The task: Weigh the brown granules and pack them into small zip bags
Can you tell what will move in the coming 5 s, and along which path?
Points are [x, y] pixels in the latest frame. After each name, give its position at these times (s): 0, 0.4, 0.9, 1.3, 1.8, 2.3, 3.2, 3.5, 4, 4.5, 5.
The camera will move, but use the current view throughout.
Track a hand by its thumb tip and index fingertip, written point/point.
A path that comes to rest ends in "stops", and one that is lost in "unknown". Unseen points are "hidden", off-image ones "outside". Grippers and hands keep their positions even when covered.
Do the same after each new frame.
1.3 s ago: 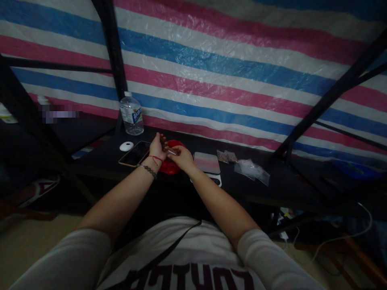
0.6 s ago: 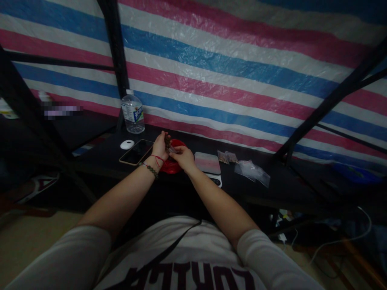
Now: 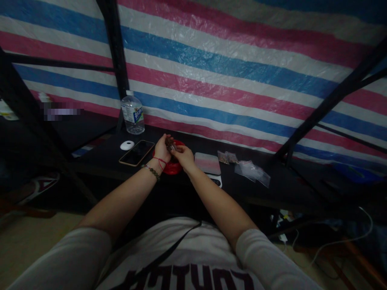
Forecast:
small clear measuring cup: [175, 149] [173, 148] [176, 147] [177, 146] [183, 148] [188, 148] [207, 160] stops
small clear zip bag: hidden hidden hidden hidden hidden hidden hidden [244, 166] [253, 157] [211, 173] [206, 163]
right hand: [171, 152]/[173, 148] [169, 153]/[172, 148] [172, 150]/[173, 145] [173, 150]/[175, 144] [177, 152]/[180, 145] [183, 151]/[186, 141] [227, 154]/[228, 151] [243, 167]/[249, 162] [259, 158]/[257, 154] [214, 165]/[208, 168] [201, 171]/[205, 157]

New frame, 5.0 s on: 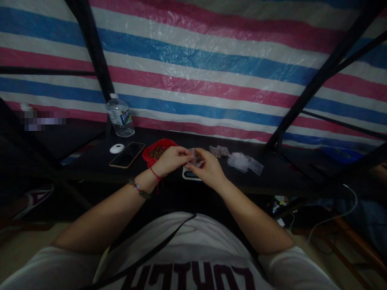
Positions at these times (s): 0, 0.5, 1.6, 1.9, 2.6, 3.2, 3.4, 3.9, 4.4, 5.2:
small clear measuring cup: [198, 155] [198, 155] [198, 155] [198, 155] [198, 156] [195, 158] [194, 156] [197, 152] [174, 153] [167, 151]
small clear zip bag: [193, 158] [193, 160] [195, 153] [191, 158] [189, 160] [188, 160] [189, 159] [163, 137] [158, 152] [158, 147]
left hand: [194, 157]/[192, 160] [193, 163]/[189, 168] [186, 160]/[188, 151] [190, 170]/[191, 142] [188, 165]/[185, 157] [195, 167]/[191, 158] [196, 167]/[193, 157] [167, 139]/[166, 139] [160, 158]/[159, 156] [163, 151]/[161, 148]
right hand: [187, 166]/[191, 152] [200, 161]/[194, 161] [202, 155]/[200, 149] [196, 164]/[194, 154] [197, 158]/[198, 150] [196, 162]/[194, 154] [198, 158]/[194, 149] [197, 159]/[193, 147] [176, 156]/[171, 154] [168, 157]/[162, 152]

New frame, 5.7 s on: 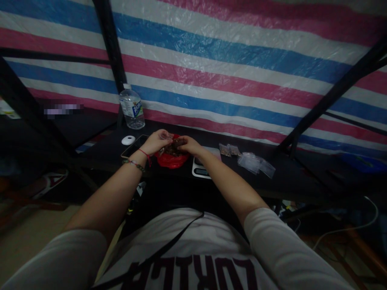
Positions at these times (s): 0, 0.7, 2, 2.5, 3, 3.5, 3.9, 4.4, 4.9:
small clear measuring cup: [181, 143] [181, 144] [216, 152] [216, 152] [216, 152] [216, 152] [216, 149] [214, 157] [214, 154]
small clear zip bag: [168, 139] [172, 140] [202, 163] [211, 157] [208, 157] [200, 157] stops
left hand: [174, 141]/[169, 138] [177, 145]/[175, 141] [208, 170]/[206, 160] [203, 162]/[202, 156] [206, 164]/[205, 146] [208, 160]/[206, 153] [207, 155]/[203, 156] [212, 169]/[208, 159] [209, 163]/[205, 156]
right hand: [178, 149]/[176, 140] [180, 150]/[176, 141] [204, 162]/[200, 165] [222, 159]/[215, 155] [212, 165]/[208, 156] [217, 145]/[216, 140] [211, 152]/[212, 144] [208, 163]/[206, 154] [212, 161]/[208, 145]

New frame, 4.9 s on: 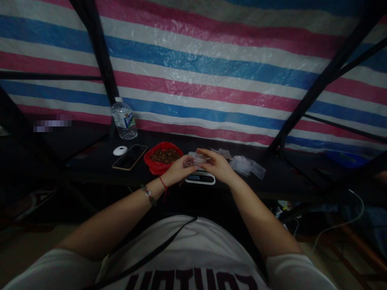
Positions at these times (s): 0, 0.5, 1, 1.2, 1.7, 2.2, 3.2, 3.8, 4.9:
small clear zip bag: [190, 164] [182, 168] [187, 178] [197, 168] [197, 167] [196, 167] [195, 168] [193, 169] [225, 135]
left hand: [198, 168]/[195, 162] [186, 157]/[189, 159] [190, 164]/[197, 170] [197, 174]/[198, 172] [196, 170]/[196, 165] [191, 158]/[189, 158] [193, 161]/[192, 161] [192, 161]/[191, 161] [164, 155]/[171, 154]
right hand: [201, 166]/[196, 151] [199, 161]/[198, 150] [194, 169]/[195, 170] [202, 160]/[204, 160] [202, 160]/[202, 161] [201, 158]/[202, 159] [199, 161]/[199, 162] [198, 161]/[195, 163] [225, 138]/[226, 139]

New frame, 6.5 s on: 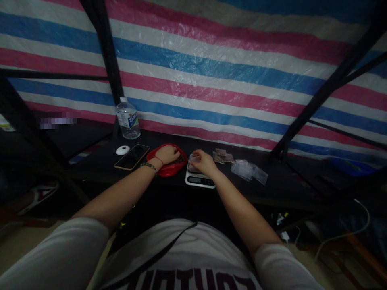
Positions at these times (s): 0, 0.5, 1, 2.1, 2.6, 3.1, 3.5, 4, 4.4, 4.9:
small clear measuring cup: [195, 159] [182, 156] [172, 153] [173, 150] [172, 150] [171, 150] [171, 150] [170, 150] [171, 150] [174, 147]
left hand: [180, 152]/[177, 154] [169, 140]/[169, 144] [162, 139]/[164, 142] [160, 137]/[165, 139] [162, 137]/[166, 139] [162, 136]/[165, 139] [161, 136]/[167, 139] [161, 131]/[174, 137] [155, 129]/[168, 135] [166, 139]/[169, 140]
right hand: [191, 163]/[192, 153] [179, 160]/[179, 153] [168, 156]/[170, 152] [168, 155]/[170, 149] [167, 155]/[168, 149] [167, 154]/[168, 147] [167, 155]/[168, 148] [165, 153]/[166, 151] [166, 154]/[167, 149] [170, 152]/[172, 146]

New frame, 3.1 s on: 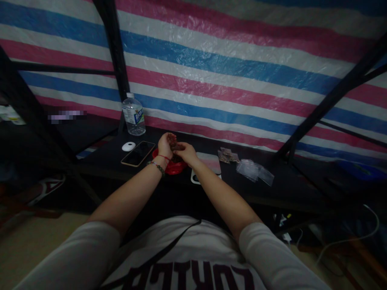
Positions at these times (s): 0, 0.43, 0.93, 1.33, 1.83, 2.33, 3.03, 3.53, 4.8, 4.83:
small clear measuring cup: [177, 147] [177, 147] [176, 148] [177, 148] [181, 145] [196, 149] [197, 153] [187, 150] [192, 150] [192, 150]
left hand: [168, 134]/[172, 136] [167, 133]/[173, 137] [168, 128]/[181, 134] [163, 126]/[175, 132] [173, 137]/[175, 138] [176, 157]/[175, 154] [180, 152]/[180, 149] [184, 151]/[187, 149] [192, 150]/[195, 146] [192, 149]/[195, 145]
right hand: [173, 152]/[174, 145] [173, 152]/[174, 145] [171, 151]/[172, 148] [172, 152]/[173, 147] [176, 149]/[178, 143] [190, 153]/[191, 147] [193, 159]/[193, 153] [181, 157]/[183, 151] [186, 156]/[186, 149] [185, 156]/[186, 149]

